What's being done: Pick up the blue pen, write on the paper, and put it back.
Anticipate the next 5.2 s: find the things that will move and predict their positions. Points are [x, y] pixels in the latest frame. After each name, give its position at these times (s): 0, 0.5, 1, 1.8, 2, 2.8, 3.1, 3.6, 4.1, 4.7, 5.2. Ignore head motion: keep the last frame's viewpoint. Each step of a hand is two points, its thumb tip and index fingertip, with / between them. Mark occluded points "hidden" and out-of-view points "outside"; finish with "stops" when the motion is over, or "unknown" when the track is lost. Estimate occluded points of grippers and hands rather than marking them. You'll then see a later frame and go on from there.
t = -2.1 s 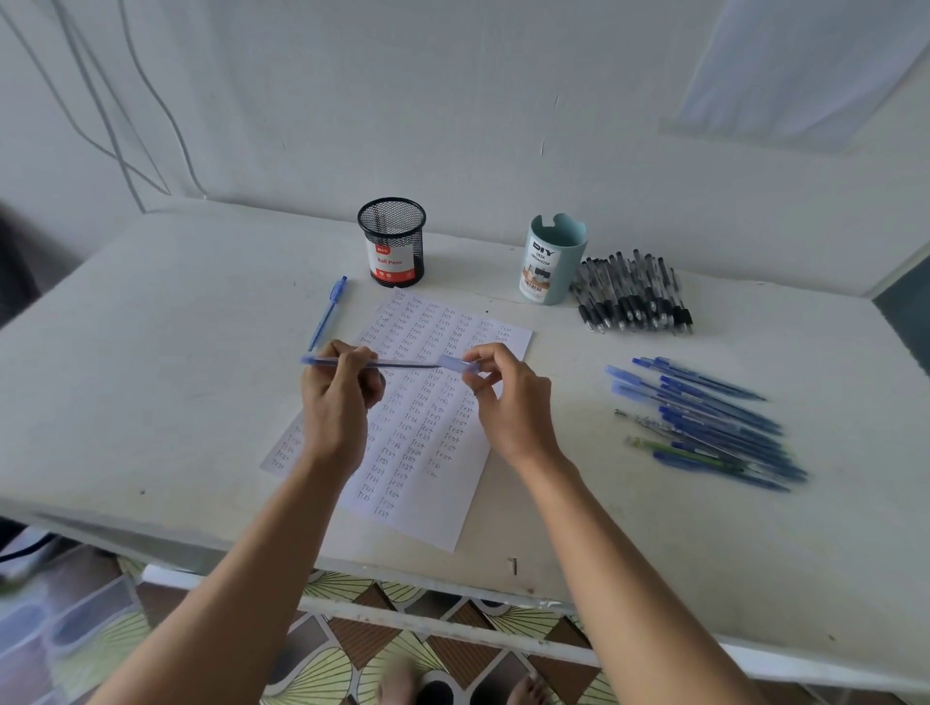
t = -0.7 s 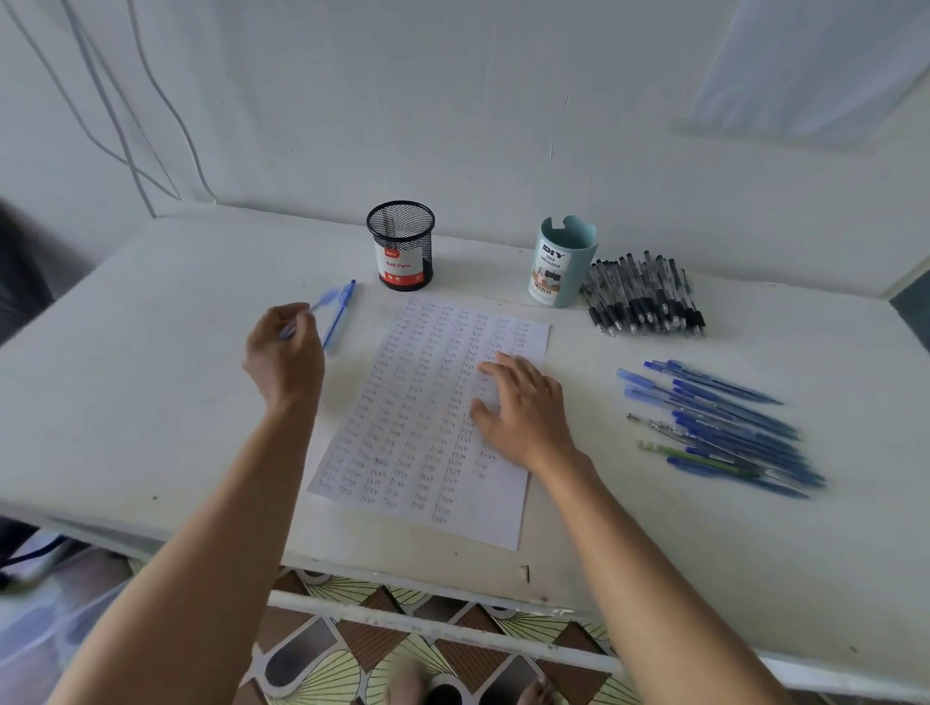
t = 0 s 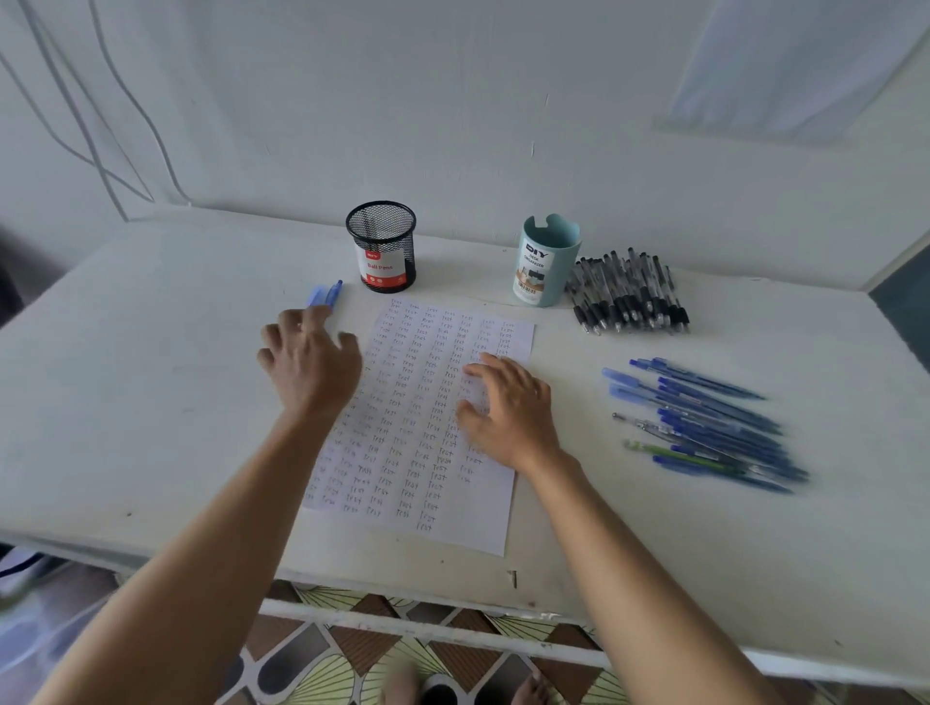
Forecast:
white paper sheet with writing: [418, 417] [418, 417] [418, 417] [418, 417] [418, 417] [441, 415] [437, 411] [436, 396] stops
blue retractable pen: [686, 379] [665, 364] [645, 349] [451, 436] [433, 425] [441, 335] [419, 364] [411, 418] [401, 419] [407, 419] [409, 420]
left hand: [341, 334]/[326, 312] [440, 379]/[431, 351] [440, 380]/[431, 352] [473, 419]/[432, 417] [453, 403]/[439, 413] [424, 287]/[449, 362] [430, 328]/[443, 372] [463, 414]/[449, 419] [417, 437]/[408, 428] [418, 437]/[413, 430] [420, 438]/[416, 431]
right hand: [461, 400]/[466, 368] [633, 356]/[625, 330] [621, 338]/[617, 329] [507, 380]/[492, 366] [505, 402]/[507, 369] [496, 410]/[505, 370] [477, 421]/[507, 361] [494, 402]/[512, 357] stops

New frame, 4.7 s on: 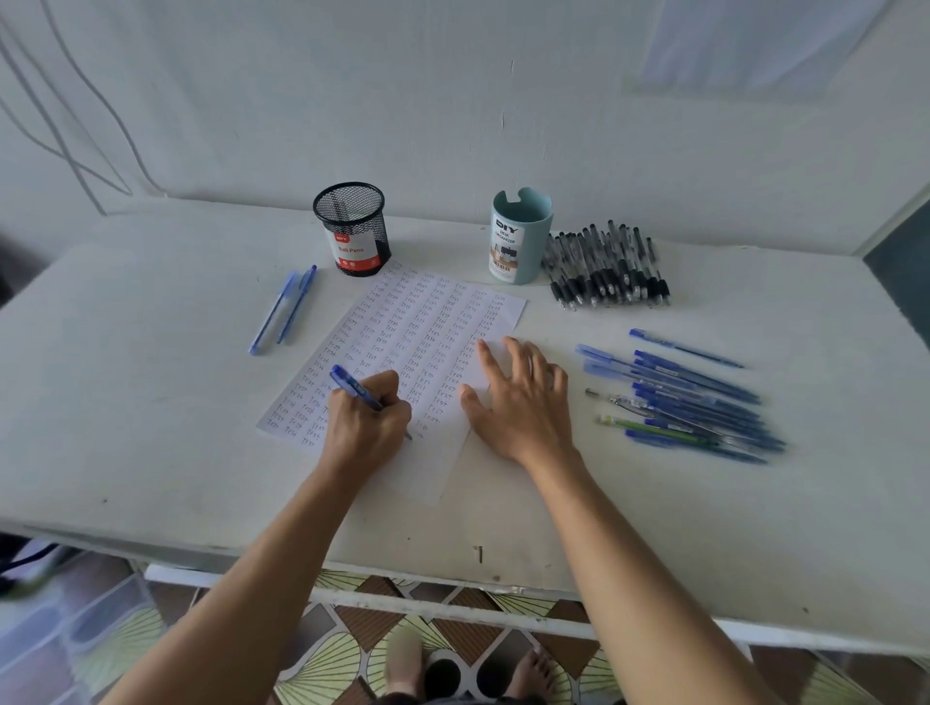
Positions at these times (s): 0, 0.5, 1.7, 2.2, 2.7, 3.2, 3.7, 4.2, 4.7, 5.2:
blue retractable pen: [369, 400] [371, 401] [357, 368] [248, 297] [259, 319] stops
blue retractable pen: [687, 349] [687, 349] [687, 349] [687, 349] [687, 349] [687, 349] [689, 356] [489, 390] [467, 410] [466, 410]
left hand: [387, 418]/[378, 411] [389, 420]/[379, 412] [351, 331]/[373, 366] [270, 303]/[230, 298] [348, 316]/[319, 281] [419, 357]/[395, 321] [418, 357]/[395, 321] [419, 357]/[398, 325] [426, 362]/[409, 321] [461, 362]/[428, 384]
right hand: [468, 383]/[486, 337] [468, 383]/[486, 335] [470, 385]/[485, 338] [468, 390]/[481, 342] [469, 390]/[480, 344] [478, 374]/[480, 342] [656, 342]/[646, 335] [469, 347]/[470, 334] [483, 366]/[483, 333] [480, 374]/[491, 331]

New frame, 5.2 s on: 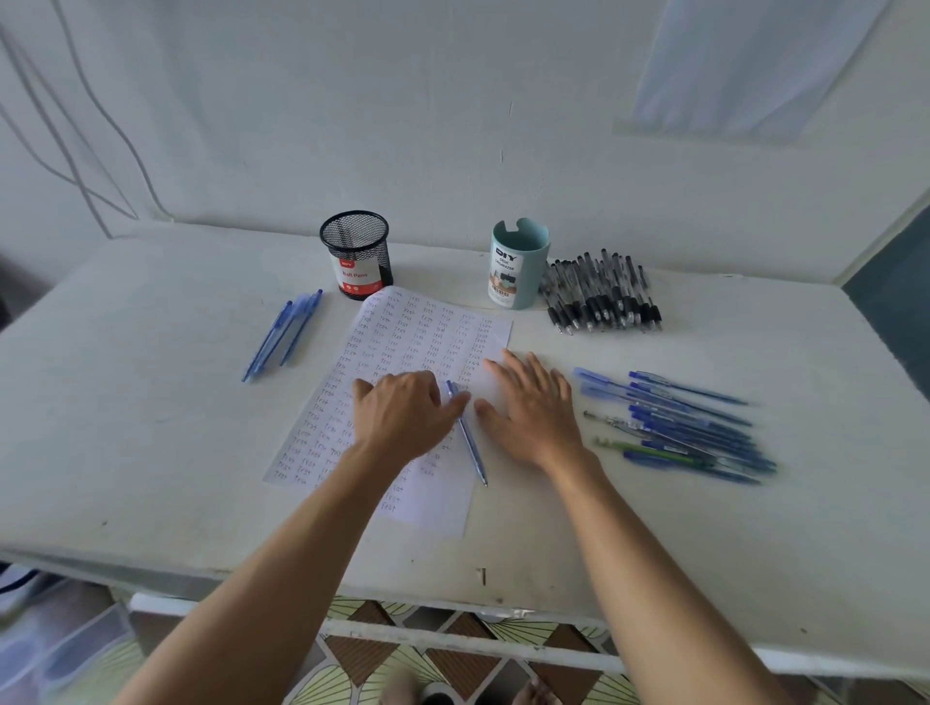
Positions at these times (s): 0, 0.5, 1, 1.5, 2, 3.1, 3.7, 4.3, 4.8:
blue retractable pen: [466, 432] [419, 357] [371, 381] [356, 418] [354, 430] [358, 434] [327, 423] [271, 329] [265, 316]
left hand: [463, 384]/[430, 406] [412, 331]/[431, 342] [348, 336]/[363, 396] [408, 395]/[396, 421] [373, 453]/[357, 448] [379, 452]/[364, 446] [370, 436]/[344, 437] [289, 322]/[287, 327] [284, 317]/[251, 326]
right hand: [480, 396]/[490, 354] [475, 400]/[488, 355] [462, 416]/[479, 357] [452, 414]/[484, 355] [453, 416]/[483, 356] [453, 417]/[483, 355] [453, 412]/[479, 360] [440, 409]/[480, 356] [438, 409]/[477, 355]

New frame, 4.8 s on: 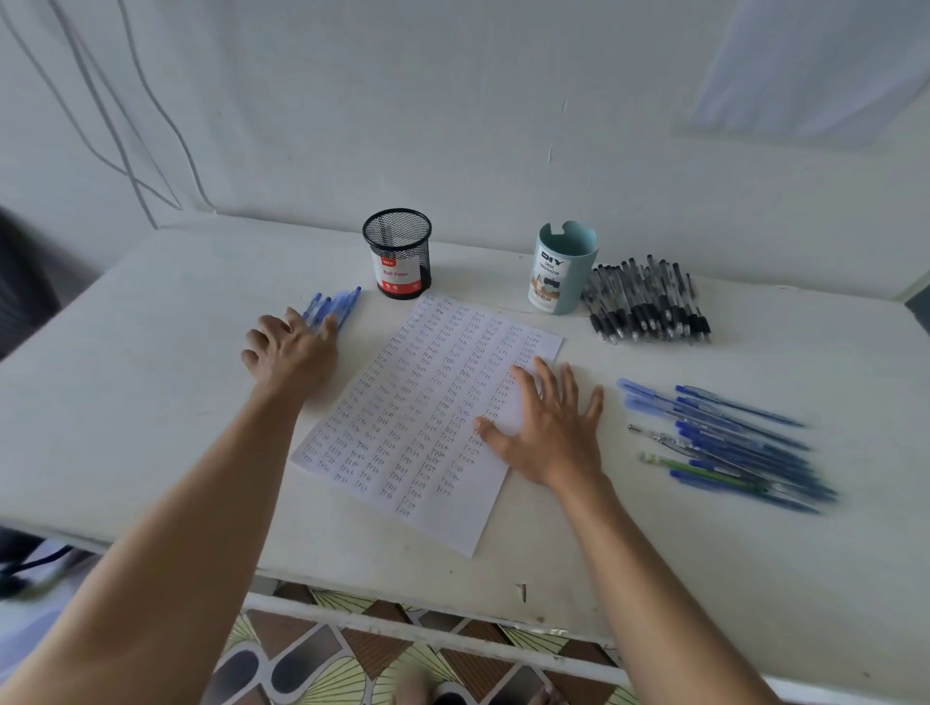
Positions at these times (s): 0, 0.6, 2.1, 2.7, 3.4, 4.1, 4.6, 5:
white paper sheet with writing: [433, 414] [433, 414] [433, 414] [433, 414] [433, 414] [369, 402] stops
blue retractable pen: [307, 313] [307, 338] stops
clear light-blue pen: [671, 401] [671, 401] [475, 425] [468, 431] [471, 378] [461, 352] [439, 367] [434, 369]
translucent blue pen cap: [635, 387] [635, 387] [498, 380] [492, 393] [514, 383] [498, 385] [475, 391] [474, 390]
left hand: [325, 314]/[291, 322] [468, 388]/[454, 349] [446, 381]/[449, 361] [490, 431]/[468, 425] [475, 383]/[478, 374] [478, 343]/[491, 372] [449, 358]/[467, 385] [430, 354]/[453, 377]
right hand: [477, 416]/[517, 361] [479, 417]/[515, 363] [479, 378]/[492, 369] [525, 396]/[540, 367] [506, 391]/[506, 365] [488, 383]/[495, 390] [473, 391]/[483, 401] [484, 388]/[486, 402]

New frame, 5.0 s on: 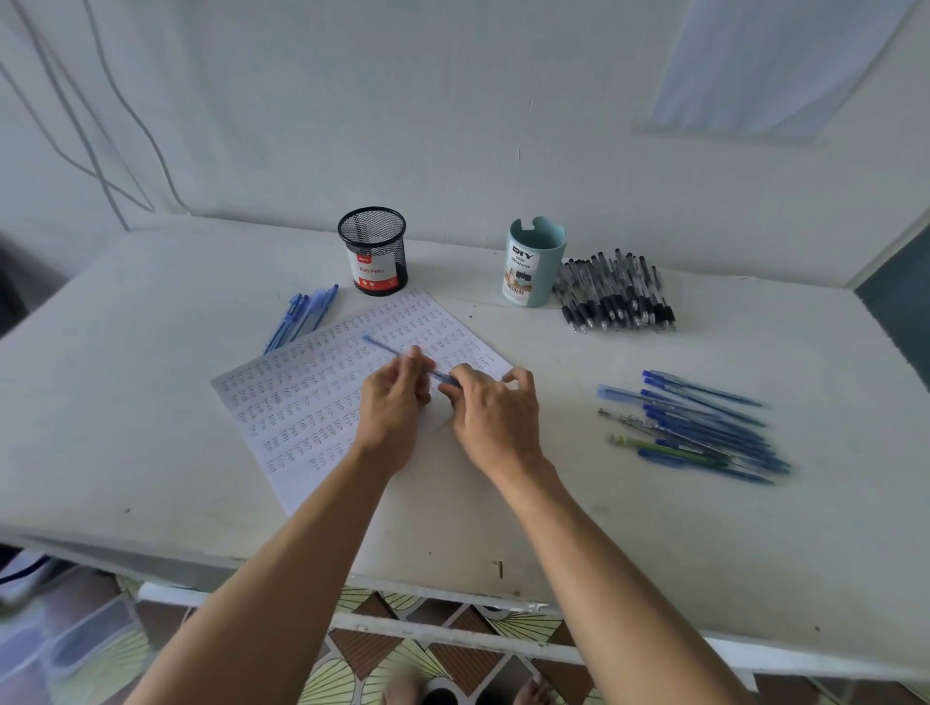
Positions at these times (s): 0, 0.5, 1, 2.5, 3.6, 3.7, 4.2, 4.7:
white paper sheet with writing: [346, 397] [346, 397] [346, 405] [416, 370] [416, 370] [416, 370] [420, 379] [428, 400]
clear light-blue pen: [410, 360] [381, 372] [398, 363] [372, 391] [378, 396] [383, 401] [375, 399] [415, 371]
translucent blue pen cap: [449, 379] [504, 388] [510, 364] [534, 361] stops
left hand: [405, 346]/[428, 368] [419, 357]/[405, 371] [413, 342]/[427, 343] [379, 413]/[370, 405] [386, 420]/[375, 410] [386, 420]/[377, 411] [414, 372]/[391, 383] [423, 366]/[425, 366]
right hand: [459, 378]/[461, 391] [497, 388]/[500, 379] [488, 388]/[484, 366] [460, 396]/[482, 350] [460, 395]/[482, 350] [456, 396]/[482, 349] [452, 413]/[470, 368] [493, 405]/[498, 369]

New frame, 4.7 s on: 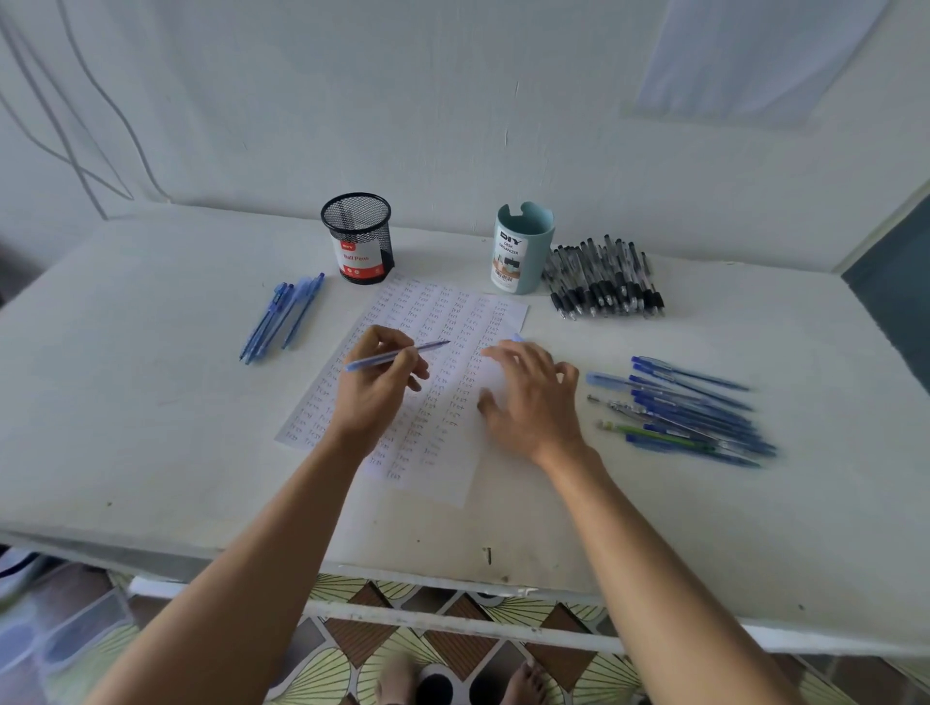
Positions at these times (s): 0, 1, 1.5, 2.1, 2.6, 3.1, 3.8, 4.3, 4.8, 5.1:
clear light-blue pen: [397, 355] [389, 338] [363, 345] [226, 316] [257, 319] stops
translucent blue pen cap: [519, 340] [466, 347] [428, 345] [254, 294] [276, 294] stops
solid blue pen: hidden [687, 373] [687, 373] [687, 373] [687, 373] [687, 373] [668, 366] [654, 360] [491, 404] [471, 406]
left hand: [410, 353]/[412, 354] [380, 335]/[385, 343] [378, 344]/[377, 360] [238, 327]/[251, 319] [320, 336]/[317, 316] [441, 371]/[433, 336] stops
right hand: [482, 392]/[486, 356] [472, 354]/[467, 339] [435, 346]/[427, 334] [434, 377]/[444, 342] [435, 377]/[446, 341] [496, 370]/[490, 350] [653, 364]/[640, 350] [637, 348]/[628, 333] [475, 374]/[493, 347] [501, 359]/[503, 348]

